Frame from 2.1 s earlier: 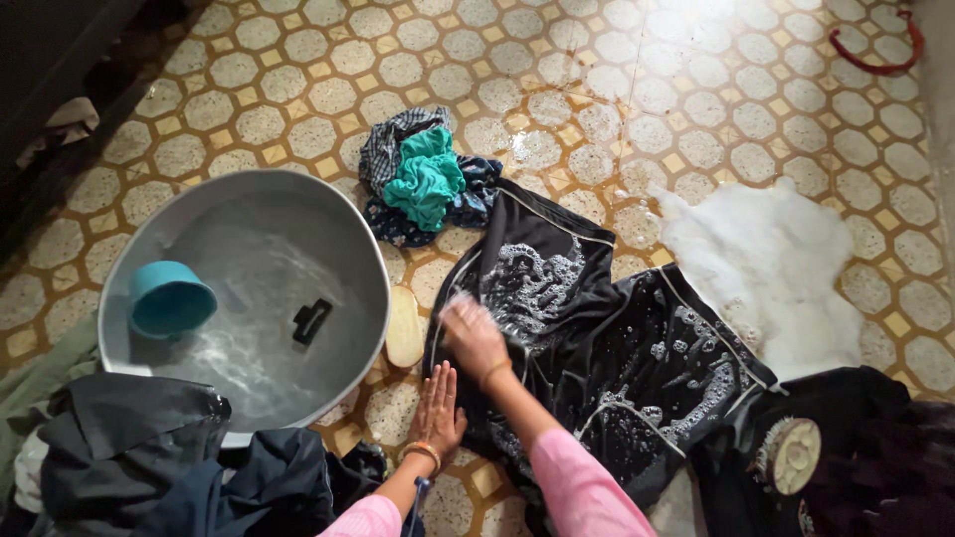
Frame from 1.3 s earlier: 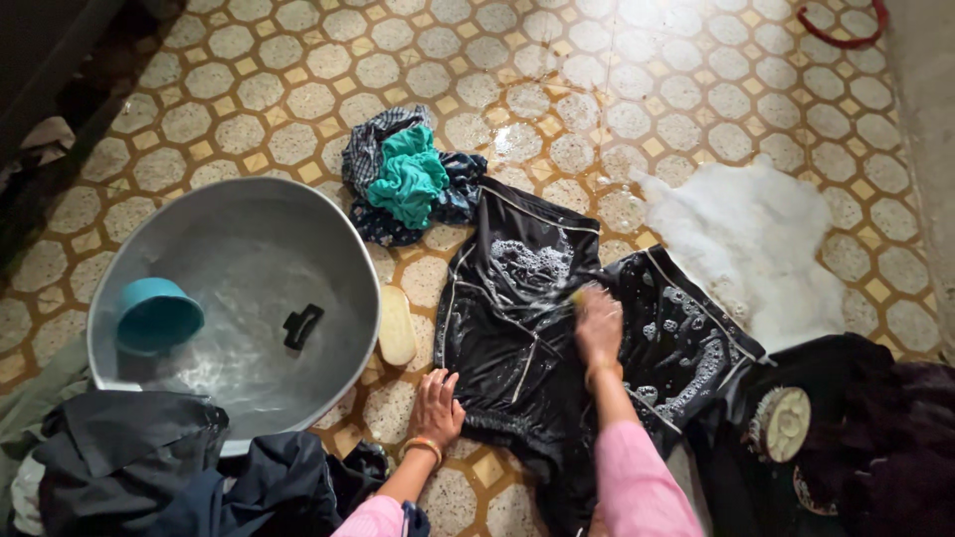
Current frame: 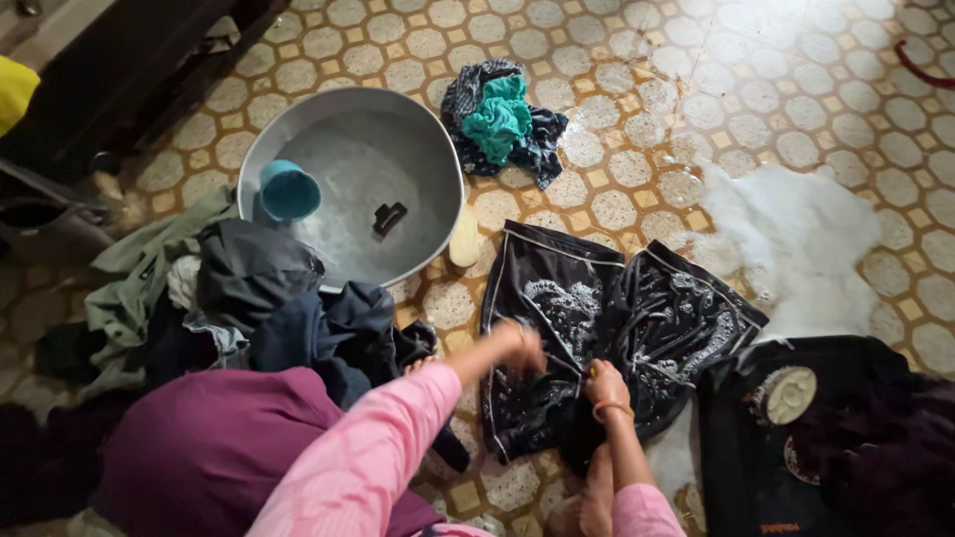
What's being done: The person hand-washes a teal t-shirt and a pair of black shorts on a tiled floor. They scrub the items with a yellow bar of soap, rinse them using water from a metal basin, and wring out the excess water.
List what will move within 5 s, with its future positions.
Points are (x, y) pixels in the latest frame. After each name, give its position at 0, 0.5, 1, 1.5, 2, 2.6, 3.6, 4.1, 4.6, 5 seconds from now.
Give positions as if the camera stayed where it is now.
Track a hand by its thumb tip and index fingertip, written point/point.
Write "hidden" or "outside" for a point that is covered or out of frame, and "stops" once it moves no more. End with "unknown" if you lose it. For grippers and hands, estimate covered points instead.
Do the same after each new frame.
black shorts with white piping: (604, 340) (584, 342) (602, 329) (591, 327) (590, 329) (589, 331) (592, 333) (591, 343) stops
yellow soap bar: (594, 370) (576, 332) (532, 292) (494, 256) (498, 270) hidden (629, 352) (600, 360) (603, 356) (606, 372)
left hand: (546, 361)/(539, 362) (374, 221)/(394, 233) (511, 288)/(503, 261) (503, 303)/(487, 271) (501, 307)/(492, 278) (499, 305)/(487, 283) (510, 290)/(496, 262) (578, 309)/(582, 284) (566, 307)/(556, 314) (552, 347)/(545, 322)
right hand: (588, 365)/(589, 359) (616, 311)/(578, 302) (527, 281)/(526, 273) (502, 268)/(497, 248) (510, 275)/(514, 260) (551, 250)/(547, 235) (653, 320)/(650, 320) (628, 331)/(628, 342) (629, 329)/(629, 341) (614, 331)/(623, 333)

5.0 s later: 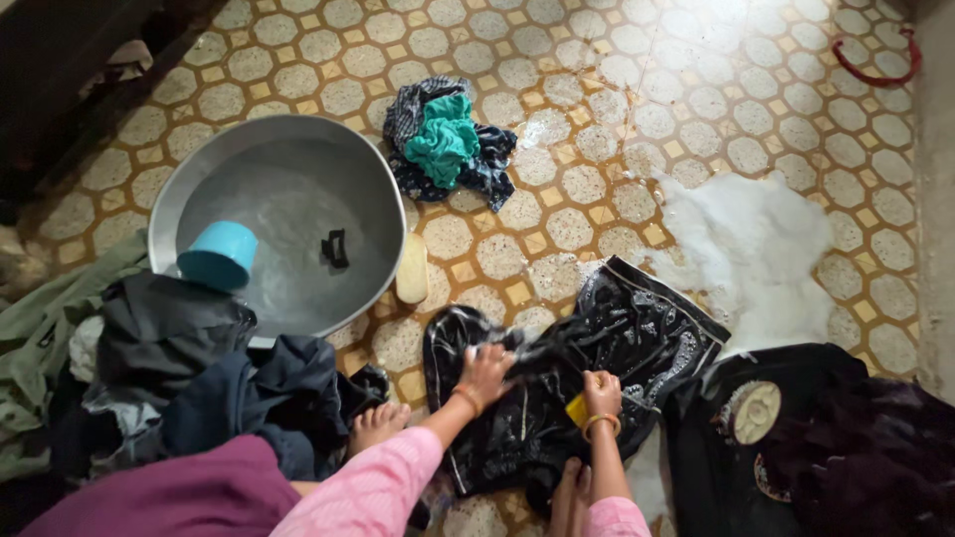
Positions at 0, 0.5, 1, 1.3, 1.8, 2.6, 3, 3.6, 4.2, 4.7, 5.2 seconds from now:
black shorts with white piping: (564, 373) (540, 378) (546, 369) (509, 354) (509, 363) (506, 336) (504, 340) (509, 336) (508, 333) (492, 330) (491, 354)
yellow soap bar: (579, 407) (545, 400) (513, 392) (494, 388) (510, 354) (536, 298) hidden hidden hidden (565, 360) (549, 384)
left hand: (523, 380)/(515, 353) (464, 330)/(458, 314) (521, 387)/(517, 348) (473, 339)/(465, 301) (535, 327)/(535, 297) (473, 310)/(464, 280) (470, 313)/(465, 285) (473, 311)/(466, 282) (476, 307)/(468, 278) (512, 355)/(514, 338) (496, 371)/(497, 368)
right hand: (587, 364)/(597, 365) (577, 389)/(581, 381) (534, 409)/(549, 397) (483, 386)/(491, 370) (601, 360)/(626, 348) (538, 308)/(536, 296) (493, 304)/(490, 291) (494, 277)/(489, 260) (507, 348)/(502, 329) (578, 369)/(581, 355) (532, 383)/(538, 386)

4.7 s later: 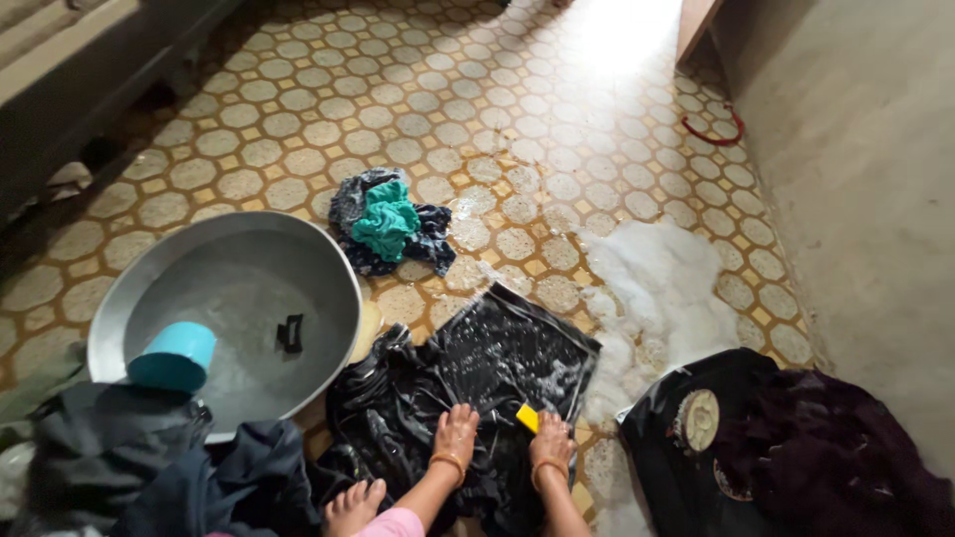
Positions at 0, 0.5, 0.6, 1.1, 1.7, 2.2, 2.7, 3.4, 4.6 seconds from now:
black shorts with white piping: (455, 403) (457, 427) (458, 428) (453, 435) (450, 420) (446, 428) (441, 446) (430, 430) (432, 422)
yellow soap bar: (528, 418) (518, 446) (538, 439) (592, 444) (583, 431) (585, 431) (533, 440) hidden (523, 404)
left hand: (478, 424)/(477, 407) (465, 444)/(466, 440) (488, 455)/(493, 449) (497, 469)/(474, 459) (485, 478)/(474, 420) (484, 477)/(474, 418) (470, 434)/(465, 418) (486, 482)/(469, 481) (485, 461)/(469, 461)
right hand: (542, 423)/(542, 410) (502, 447)/(508, 449) (519, 433)/(523, 436) (587, 420)/(585, 431) (552, 421)/(557, 406) (580, 433)/(589, 430) (514, 443)/(529, 439) (507, 404)/(507, 402) (521, 413)/(522, 399)

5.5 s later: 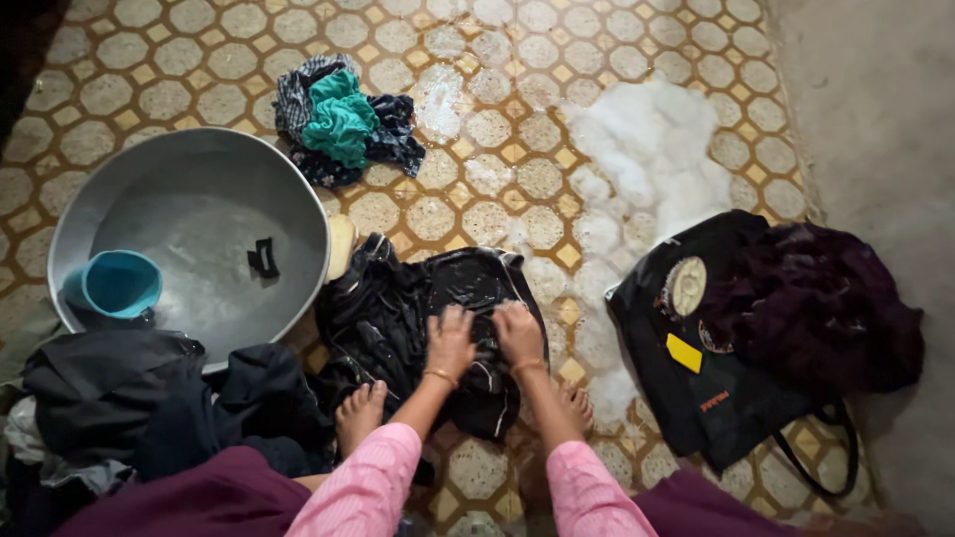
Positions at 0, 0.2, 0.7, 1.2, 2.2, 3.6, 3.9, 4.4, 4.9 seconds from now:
black shorts with white piping: (430, 328) (432, 324) (429, 320) (444, 342) (454, 366) (500, 262) (496, 276) (493, 261) (482, 217)
left hand: (476, 349)/(474, 318) (463, 342)/(455, 304) (468, 344)/(460, 315) (424, 280)/(400, 256) (468, 375)/(456, 344) (454, 320)/(446, 302) (435, 340)/(422, 340) (458, 276)/(431, 250) (446, 244)/(426, 214)
right hand: (497, 317)/(501, 308) (472, 336)/(485, 305) (459, 302)/(471, 286) (526, 310)/(549, 301) (468, 339)/(478, 349) (526, 316)/(533, 301) (521, 341)/(527, 348) (538, 291)/(563, 273) (529, 251)/(549, 229)

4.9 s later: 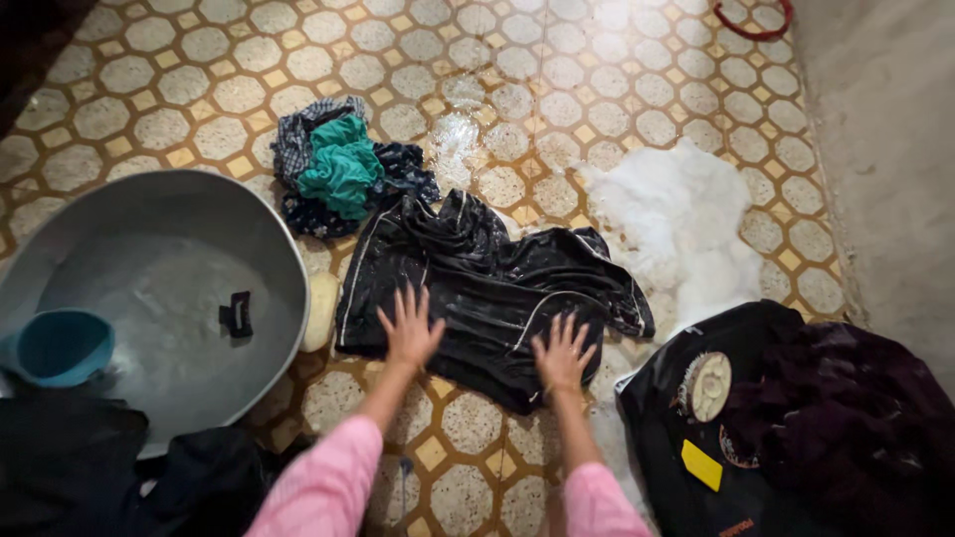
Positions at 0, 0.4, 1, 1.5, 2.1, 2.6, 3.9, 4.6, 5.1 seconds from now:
black shorts with white piping: (485, 295) (491, 315) (478, 354) (467, 353) (465, 348) (461, 340) (470, 328) (477, 342) (463, 347)
cream oval scrub brush: (707, 385) (707, 385) (707, 385) (707, 385) (707, 385) (707, 385) (707, 385) (719, 380) (683, 357)
left hand: (442, 322)/(423, 287) (423, 389)/(424, 364) (408, 408)/(405, 402) (435, 439)/(450, 404) (461, 364)/(453, 345) (434, 322)/(429, 318) (483, 473)/(478, 461) (481, 446)/(462, 387) (470, 455)/(450, 390)
right hand: (534, 339)/(559, 315) (497, 450)/(521, 406) (479, 475)/(486, 480) (543, 394)/(553, 379) (567, 272)/(581, 253) (595, 227)/(604, 222) (533, 408)/(537, 423) (702, 366)/(719, 370) (654, 361)/(695, 347)

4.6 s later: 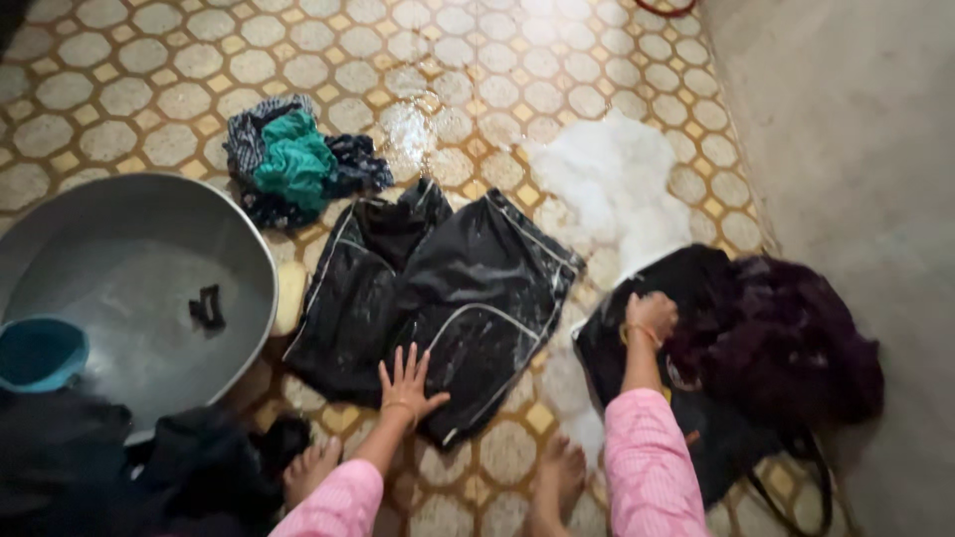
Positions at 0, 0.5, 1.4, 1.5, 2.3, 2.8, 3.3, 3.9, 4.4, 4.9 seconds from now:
cream oval scrub brush: (652, 309) (614, 290) (463, 310) (480, 294) (460, 311) (421, 383) (482, 357) (521, 329) (527, 321) (469, 360)
left hand: (448, 398)/(424, 349) (439, 407)/(414, 353) (415, 400)/(385, 350) (417, 401)/(387, 353) (418, 404)/(392, 355) (427, 415)/(389, 356) (427, 418)/(388, 354) (431, 413)/(386, 352) (427, 409)/(395, 351) (427, 423)/(421, 415)
right hand: (632, 295)/(648, 298) (586, 294)/(619, 276) (444, 338)/(445, 316) (449, 322)/(453, 301) (448, 335)/(453, 312) (440, 378)/(428, 357) (483, 378)/(477, 353) (497, 354)/(506, 326) (513, 329)/(529, 299) (453, 380)/(456, 341)

